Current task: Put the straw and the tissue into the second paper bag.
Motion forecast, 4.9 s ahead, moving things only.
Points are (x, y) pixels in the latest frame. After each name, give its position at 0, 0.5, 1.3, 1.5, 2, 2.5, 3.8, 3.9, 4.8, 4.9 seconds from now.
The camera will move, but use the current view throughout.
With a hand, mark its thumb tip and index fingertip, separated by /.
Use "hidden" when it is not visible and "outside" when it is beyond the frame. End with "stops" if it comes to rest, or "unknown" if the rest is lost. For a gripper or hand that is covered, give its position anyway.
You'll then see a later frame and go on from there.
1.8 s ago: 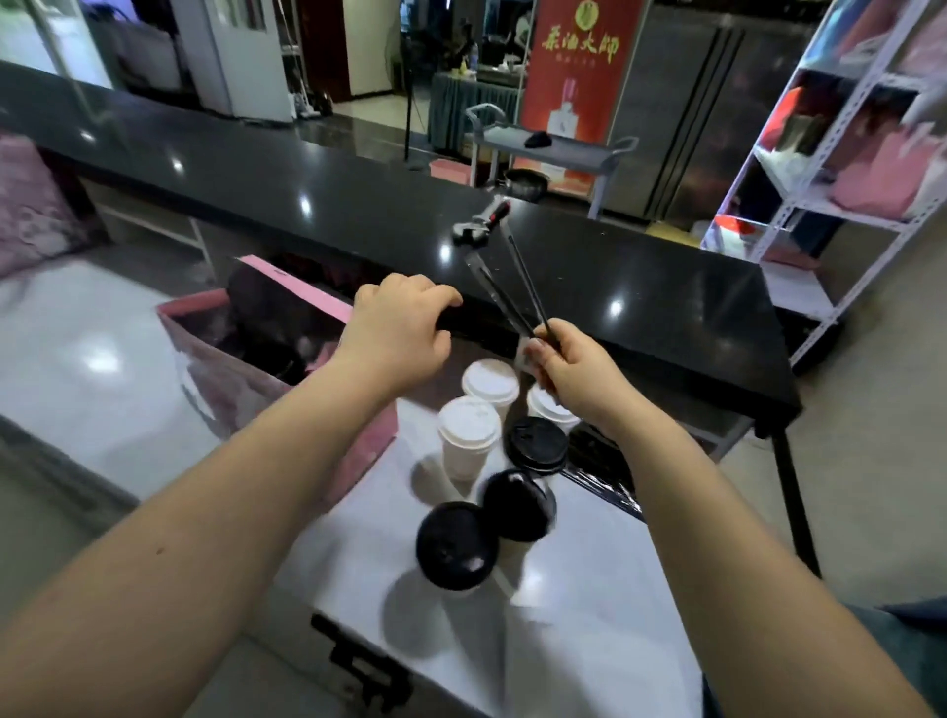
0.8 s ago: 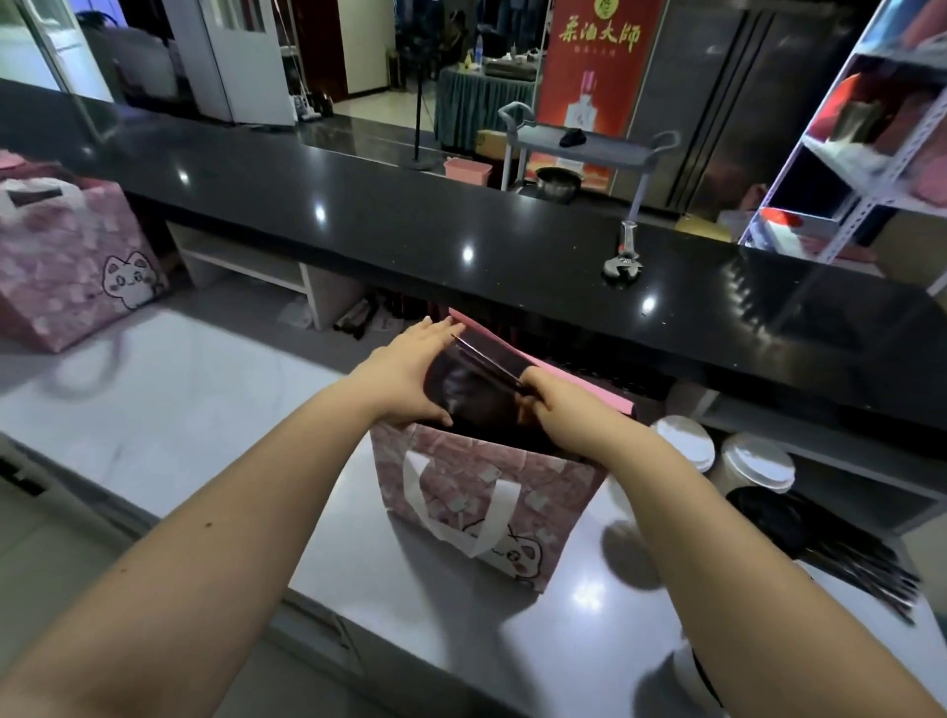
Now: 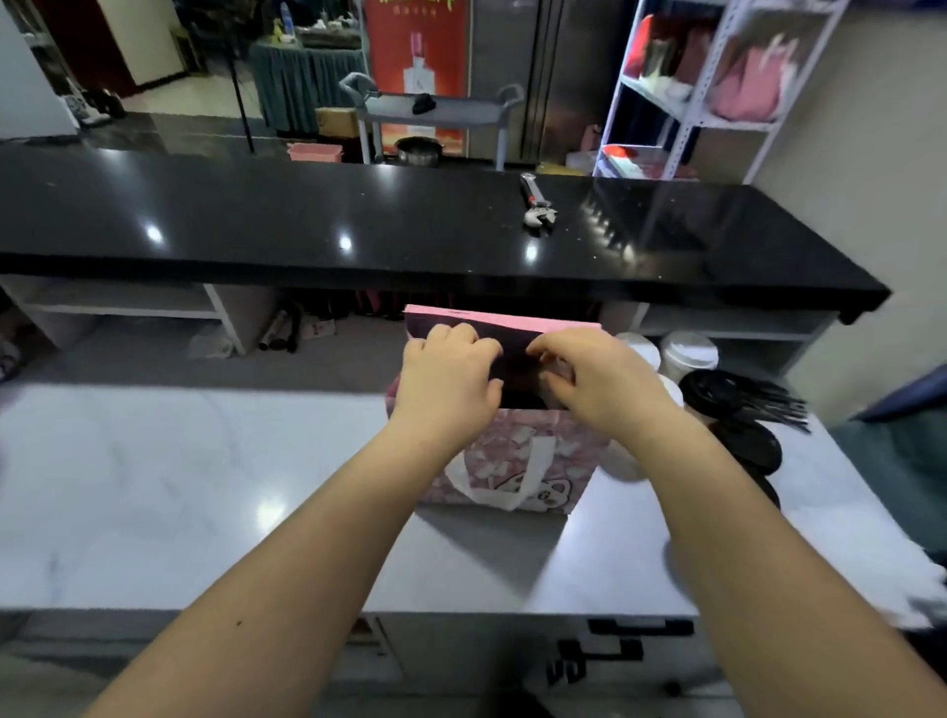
white tissue: (870, 565) (870, 565) (870, 565) (870, 565) (872, 525) (887, 518) outside outside (494, 273) (488, 316)
left hand: (509, 373)/(505, 344) (748, 488)/(752, 463) (832, 578)/(822, 542) (822, 573)/(814, 538) (823, 557)/(801, 526) (837, 529)/(819, 493) (879, 361)/(869, 322) (846, 338)/(833, 297) (443, 353)/(461, 319) (449, 358)/(468, 304)
right hand: (551, 374)/(537, 351) (801, 525)/(793, 498) (893, 578)/(889, 551) (867, 559)/(897, 540) (858, 552)/(864, 531) (869, 530)/(898, 538) outside outside (514, 296)/(504, 279) (513, 328)/(500, 319)

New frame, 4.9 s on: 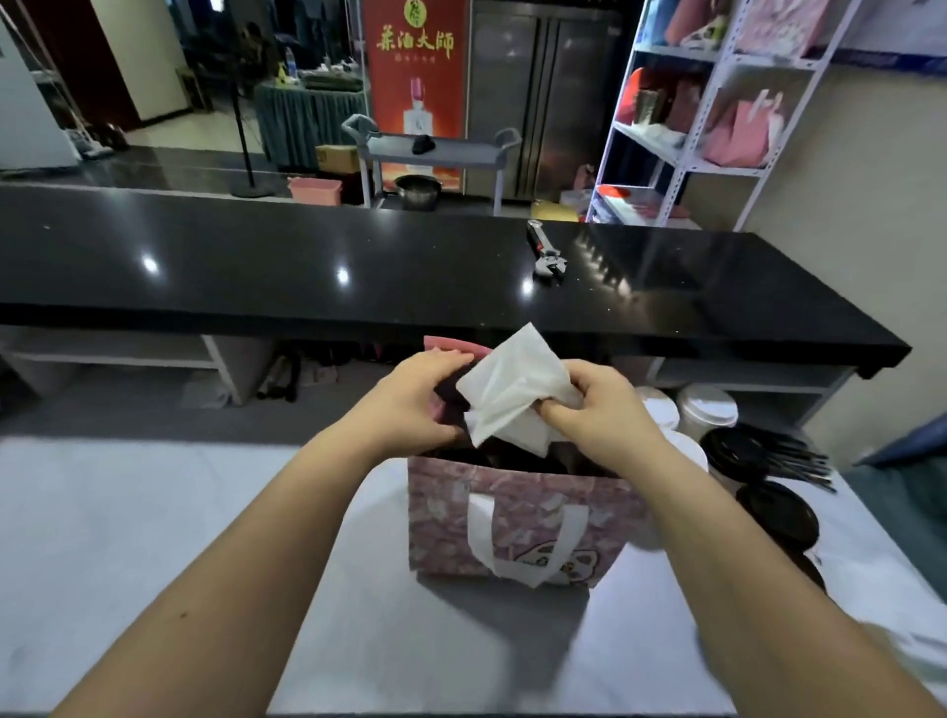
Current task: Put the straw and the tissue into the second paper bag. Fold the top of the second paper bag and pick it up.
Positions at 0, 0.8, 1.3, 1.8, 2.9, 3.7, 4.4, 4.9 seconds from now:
white tissue: (516, 389) (509, 448) (509, 448) hidden hidden hidden hidden hidden
pink cat-print bag: (518, 496) (511, 497) (506, 500) (503, 503) (501, 510) (496, 510) (487, 490) (483, 481)
left hand: (471, 431)/(492, 372) (452, 404)/(448, 376) (446, 490)/(438, 450) (450, 465)/(447, 454) (442, 465)/(429, 455) (461, 442)/(466, 439) (396, 443)/(424, 427) (421, 494)/(408, 469)
right hand: (541, 401)/(529, 392) (610, 423)/(608, 401) (611, 506)/(603, 462) (603, 459)/(596, 456) (595, 465)/(604, 443) (569, 437)/(561, 438) (603, 426)/(586, 421) (576, 493)/(591, 463)

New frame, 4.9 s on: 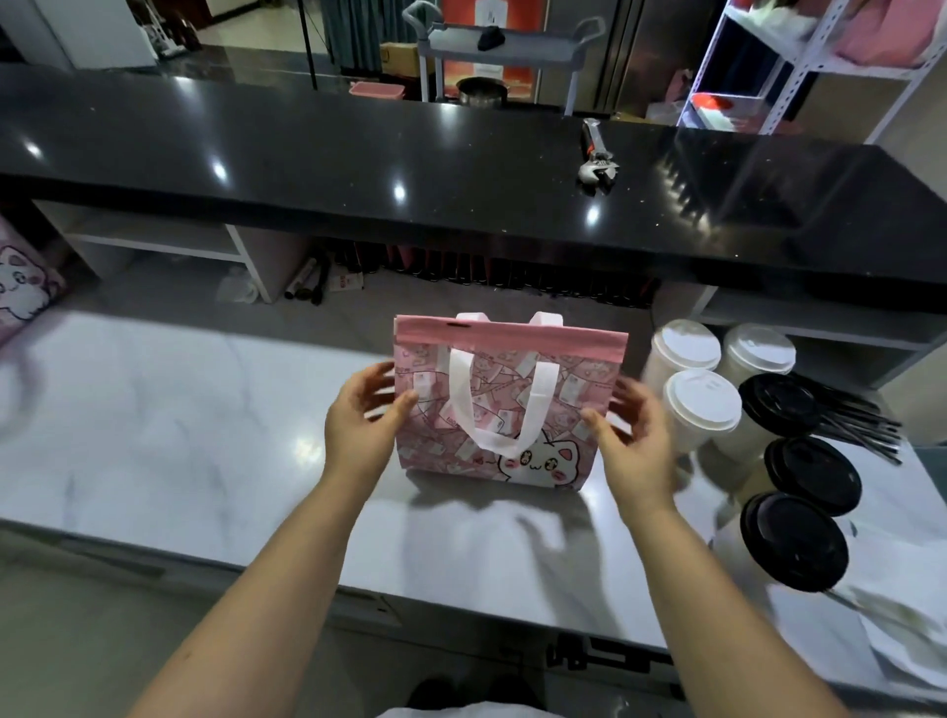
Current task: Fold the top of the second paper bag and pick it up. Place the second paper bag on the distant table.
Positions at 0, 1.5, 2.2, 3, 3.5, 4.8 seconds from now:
pink cat-print bag: (503, 404) (351, 362) outside outside outside outside
left hand: (414, 399)/(402, 373) (249, 448)/(240, 435) outside outside unknown
right hand: (578, 419)/(600, 390) (456, 381)/(454, 368) outside outside outside outside

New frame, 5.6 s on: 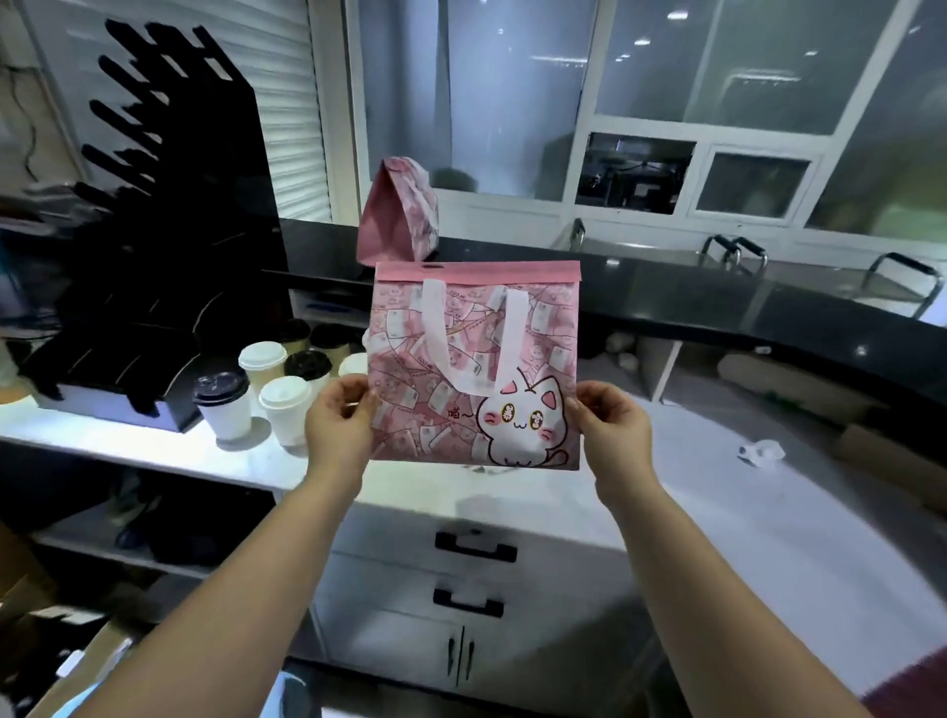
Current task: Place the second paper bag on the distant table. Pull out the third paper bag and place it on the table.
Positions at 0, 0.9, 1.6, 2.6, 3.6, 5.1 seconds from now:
pink cat-print bag: (475, 367) (489, 214) (485, 227) (470, 231) (439, 222) hidden
left hand: (372, 382)/(373, 375) (449, 242)/(450, 236) (453, 242)/(438, 228) (444, 273)/(437, 267) (409, 254)/(403, 255) (701, 280)/(714, 255)
right hand: (567, 395)/(565, 387) (516, 247)/(528, 226) (471, 241)/(489, 236) (486, 271)/(491, 266) (462, 264)/(460, 258) (714, 290)/(733, 258)

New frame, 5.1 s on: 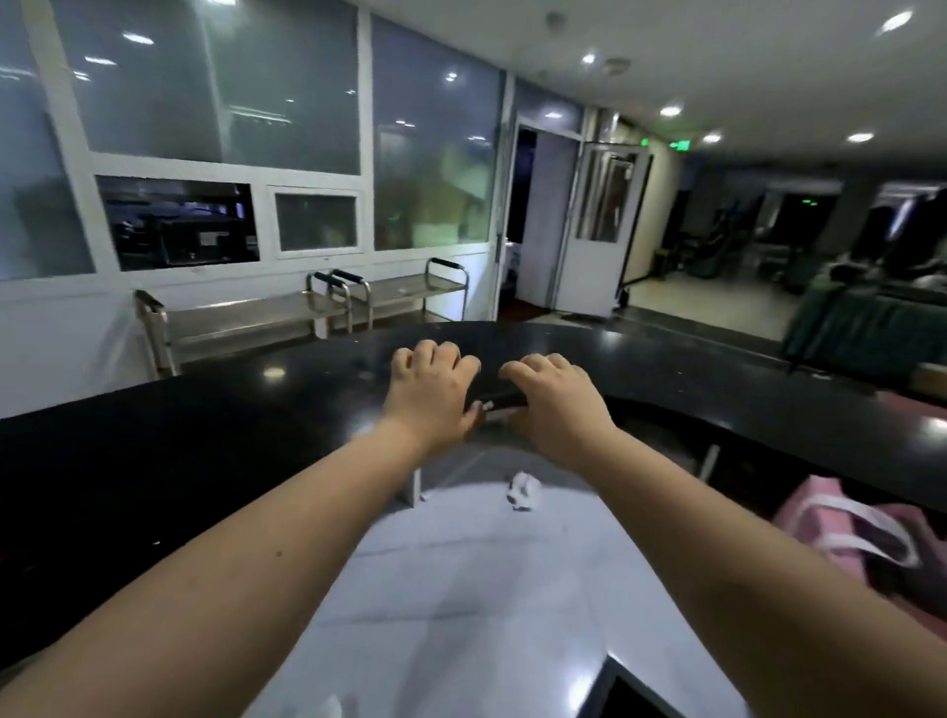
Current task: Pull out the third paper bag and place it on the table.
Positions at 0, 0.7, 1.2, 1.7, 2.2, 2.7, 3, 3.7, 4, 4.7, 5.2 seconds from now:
left hand: (480, 400)/(473, 363) outside unknown
right hand: (504, 409)/(500, 364) outside unknown

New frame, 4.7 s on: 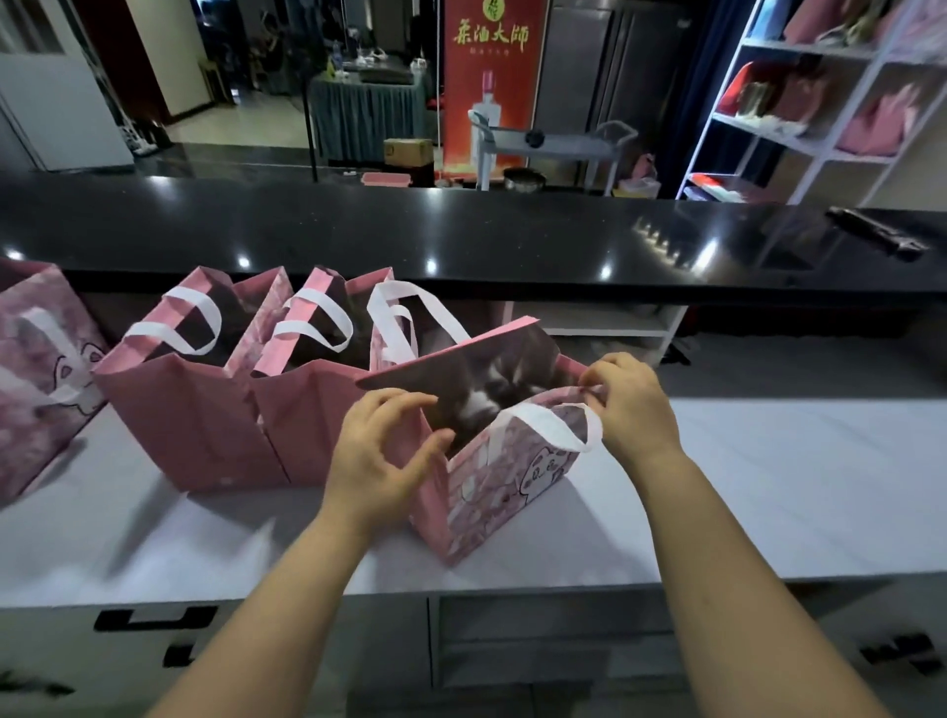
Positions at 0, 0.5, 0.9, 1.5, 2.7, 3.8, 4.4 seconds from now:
pink cat-print bag: (488, 441) (510, 466) (554, 457) (696, 496) outside outside outside
left hand: (453, 446)/(432, 408) (450, 441)/(446, 435) (481, 416)/(479, 411) (627, 400)/(622, 396) outside outside outside
right hand: (588, 392)/(586, 392) (606, 425)/(616, 409) (672, 442)/(678, 440) (855, 522)/(877, 524) outside outside outside

